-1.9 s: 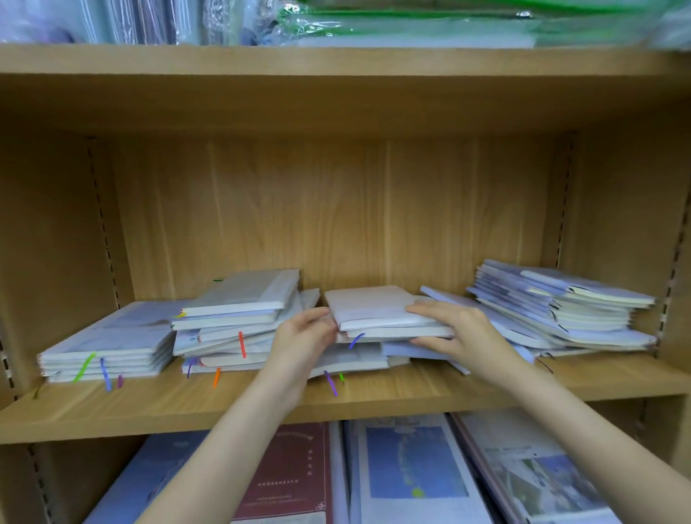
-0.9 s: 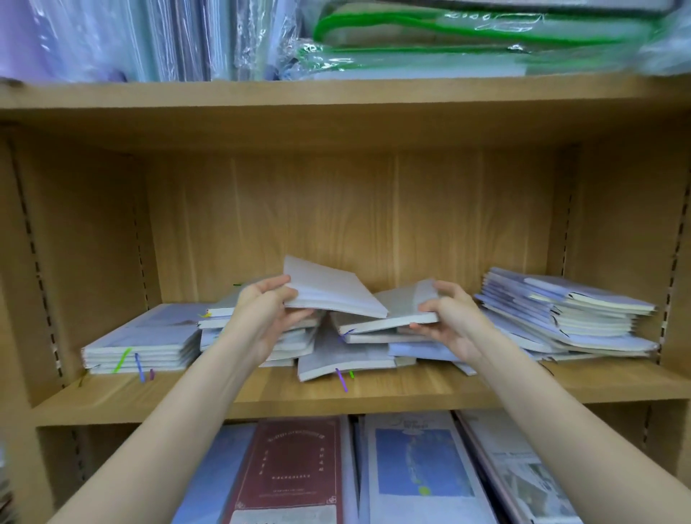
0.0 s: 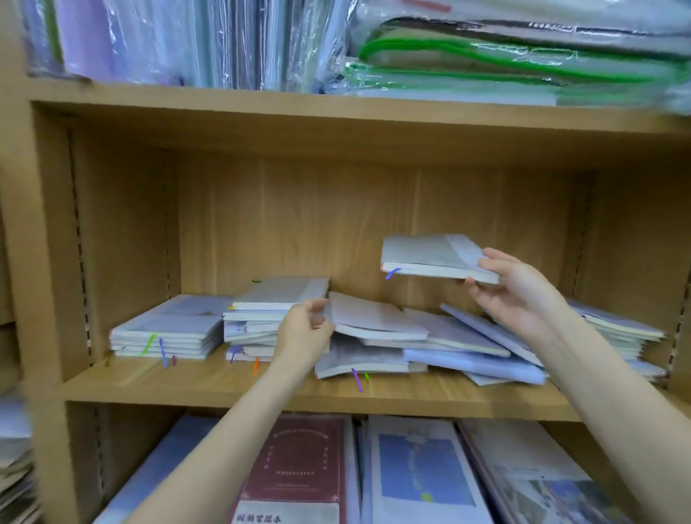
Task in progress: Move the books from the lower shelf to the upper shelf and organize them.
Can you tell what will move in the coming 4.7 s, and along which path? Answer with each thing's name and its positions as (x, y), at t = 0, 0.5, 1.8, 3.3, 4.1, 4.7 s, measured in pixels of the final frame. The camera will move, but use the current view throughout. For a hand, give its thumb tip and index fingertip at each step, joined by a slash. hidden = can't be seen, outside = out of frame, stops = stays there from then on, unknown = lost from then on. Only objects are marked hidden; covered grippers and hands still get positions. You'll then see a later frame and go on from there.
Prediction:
white notebook with pink sticker: (373, 317) (373, 317) (397, 262) (284, 285) stops
grey notebook with blue ribbon: (437, 257) (290, 273) (280, 305) stops
plain white notebook: (394, 341) (394, 341) (394, 341) (370, 327) (388, 223) (397, 345)
left hand: (324, 320)/(326, 298) (248, 355)/(253, 314) (279, 371)/(294, 334) (299, 366)/(311, 335) (330, 364)/(338, 359) (349, 379)/(340, 353)
right hand: (472, 261)/(471, 249) (328, 286)/(331, 271) (421, 269)/(418, 275) (384, 362)/(394, 326) (399, 230)/(418, 236) (441, 403)/(416, 339)

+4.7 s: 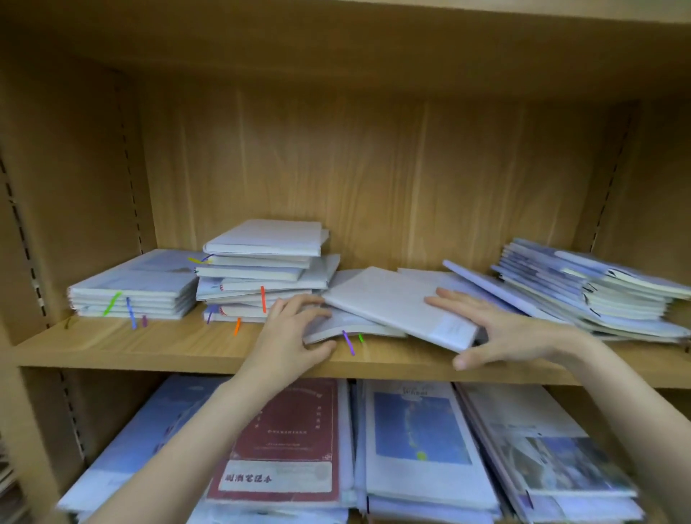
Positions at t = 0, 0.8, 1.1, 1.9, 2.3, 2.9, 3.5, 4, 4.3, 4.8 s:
plain white notebook: (402, 306) (454, 283) (453, 296) stops
grey notebook with purple ribbon: (348, 320) (376, 292) (361, 258) (388, 292) (373, 296) (404, 303) (414, 262) (455, 284) (479, 288) (468, 288)
left hand: (341, 341)/(331, 312) (367, 336)/(357, 314) (344, 262)/(335, 286) (337, 319)/(348, 314) (329, 344)/(345, 317) (350, 337)/(354, 312) (352, 340)/(353, 307) (433, 340)/(418, 280) (429, 326)/(419, 280) (425, 340)/(418, 284)
right hand: (446, 369)/(419, 298) (453, 322)/(446, 306) (453, 320)/(445, 305) (422, 278)/(425, 274) (398, 289)/(415, 276) (449, 285)/(461, 259) (461, 258)/(453, 250) (474, 333)/(478, 301) (472, 331)/(480, 303) (474, 318)/(476, 301)

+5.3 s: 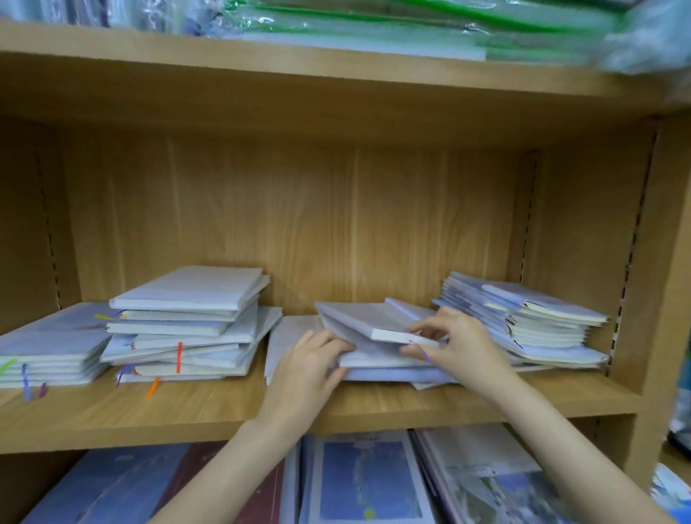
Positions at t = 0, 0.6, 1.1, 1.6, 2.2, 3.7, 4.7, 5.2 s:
plain white notebook: (373, 350) (333, 358) (344, 324) (411, 261) (363, 305) (340, 360) stops
grey notebook with purple ribbon: (376, 321) (352, 328) (360, 310) (422, 244) (376, 292) (328, 335) stops
thin lilac notebook: hidden hidden (390, 337) (390, 337) (337, 342) (384, 320) (375, 326) (375, 326)
thick periwinkle notebook: (399, 373) (399, 373) (399, 373) (411, 364) (335, 380) (319, 373) (282, 381) (254, 221)
left hand: (349, 363)/(355, 345) (286, 382)/(274, 336) (323, 378)/(320, 335) (357, 372)/(376, 359) (255, 375)/(276, 354) (217, 417)/(224, 382) (195, 411)/(202, 384) (81, 384)/(72, 341)
right hand: (395, 348)/(401, 334) (349, 367)/(360, 318) (371, 326)/(384, 320) (457, 274)/(451, 250) (416, 312)/(410, 293) (417, 359)/(396, 319) (344, 377)/(340, 350) (325, 216)/(313, 193)

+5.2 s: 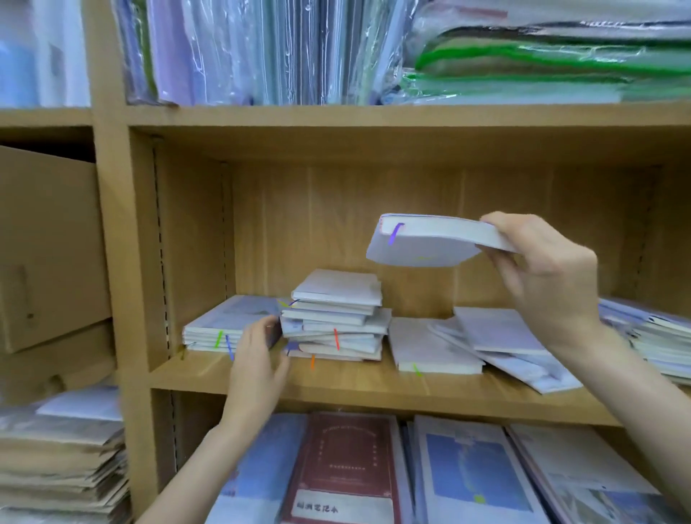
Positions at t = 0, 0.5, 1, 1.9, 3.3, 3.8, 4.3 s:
grey notebook with purple ribbon: (458, 330) (458, 330) (458, 330) (458, 330) (499, 360) (510, 357) (510, 357)
thin lilac notebook: (497, 328) (497, 328) (499, 326) (513, 333) (464, 330) (484, 328) (490, 317)
thick periwinkle notebook: (432, 238) (345, 280) stops
left hand: (286, 349)/(281, 318) (279, 364)/(287, 329) (405, 366)/(418, 339) (475, 354)/(474, 326) (462, 391)/(434, 338) (458, 375)/(451, 332) (460, 318)/(456, 314)
right hand: (494, 235)/(484, 218) (370, 307)/(377, 288) (510, 346)/(528, 327) (552, 386)/(535, 330) (508, 356)/(500, 326) (523, 337)/(514, 321) (536, 337)/(529, 329)

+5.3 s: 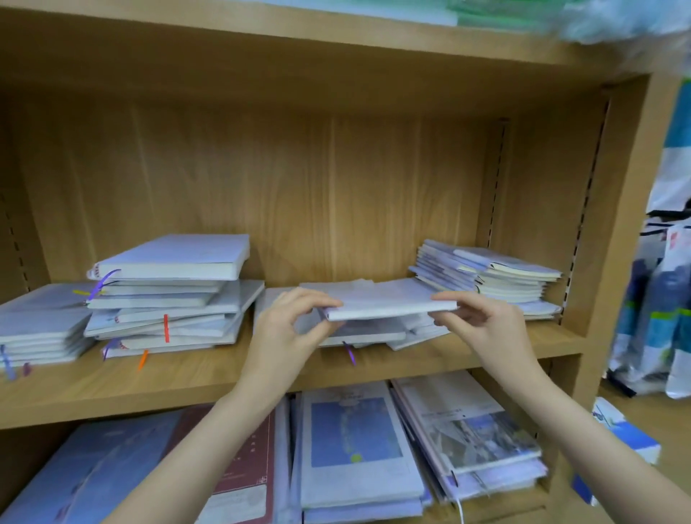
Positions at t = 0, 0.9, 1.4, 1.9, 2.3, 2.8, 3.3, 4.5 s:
plain white notebook: (402, 327) (402, 327) (399, 301) (350, 291) (351, 280) (363, 307) stops
grey notebook with purple ribbon: (362, 332) (342, 338) (350, 309) (321, 277) (322, 289) (323, 322) (315, 323) (315, 323)
thin lilac notebook: (383, 299) (334, 306) (338, 291) (308, 270) (305, 279) (303, 295) (314, 312) (314, 312)
lavender notebook: hidden (429, 298) (429, 298) (417, 303) (416, 279) (377, 200) (307, 287) (309, 286)
pale blue patterned notebook: (419, 335) (419, 335) (419, 335) (419, 335) (419, 335) (419, 335) (419, 335) (407, 320)
left hand: (344, 316)/(343, 306) (300, 339)/(298, 316) (354, 305)/(349, 277) (302, 284)/(304, 260) (298, 299)/(301, 268) (306, 316)/(311, 278) (257, 347)/(249, 300) (296, 316)/(296, 280)
right hand: (431, 315)/(429, 301) (374, 327)/(373, 301) (408, 341)/(419, 300) (388, 334)/(412, 317) (422, 273)/(433, 266) (400, 202)/(400, 197) (365, 320)/(373, 284) (441, 336)/(434, 325)

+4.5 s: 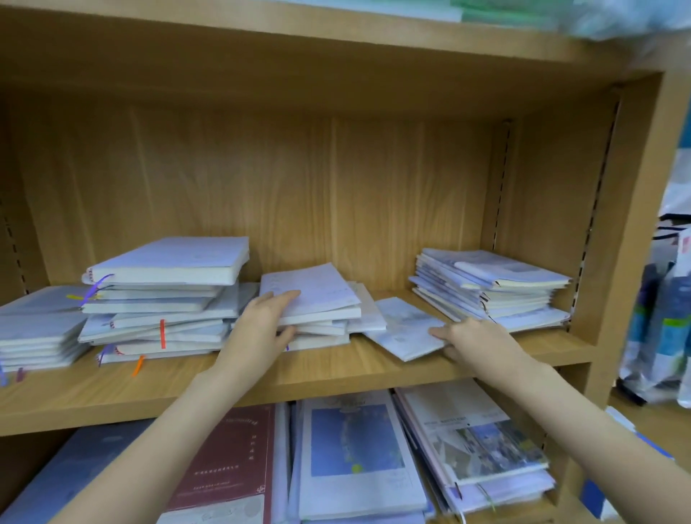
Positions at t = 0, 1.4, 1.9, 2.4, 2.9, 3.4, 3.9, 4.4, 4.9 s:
plain white notebook: (365, 309) (393, 316) (398, 320) (383, 308) (383, 308) hidden hidden hidden hidden
grey notebook with purple ribbon: (318, 327) (314, 274) (321, 326) (272, 331) stops
thin lilac notebook: (315, 316) (309, 265) (316, 315) (277, 316) (277, 316) (277, 316) (277, 316) (256, 302) (336, 221)
lavender notebook: (308, 291) (307, 259) (305, 294) (305, 299) (368, 253) (386, 299) stops
pale blue patterned notebook: (408, 327) (403, 351) (389, 351) (394, 343) (399, 337) stops
left hand: (295, 321)/(295, 284) (309, 281)/(288, 262) (303, 357)/(301, 323) (268, 352)/(258, 309) (257, 343)/(268, 311) (250, 370)/(273, 329) (248, 354)/(258, 311) (211, 347)/(218, 315) (286, 340)/(286, 301)
right hand: (444, 342)/(437, 331) (441, 317)/(442, 315) (369, 355)/(373, 327) (351, 293)/(351, 305) (411, 261)/(409, 257) (424, 298)/(437, 293) (366, 317)/(375, 311) (315, 313)/(314, 302) (407, 229)/(407, 223)

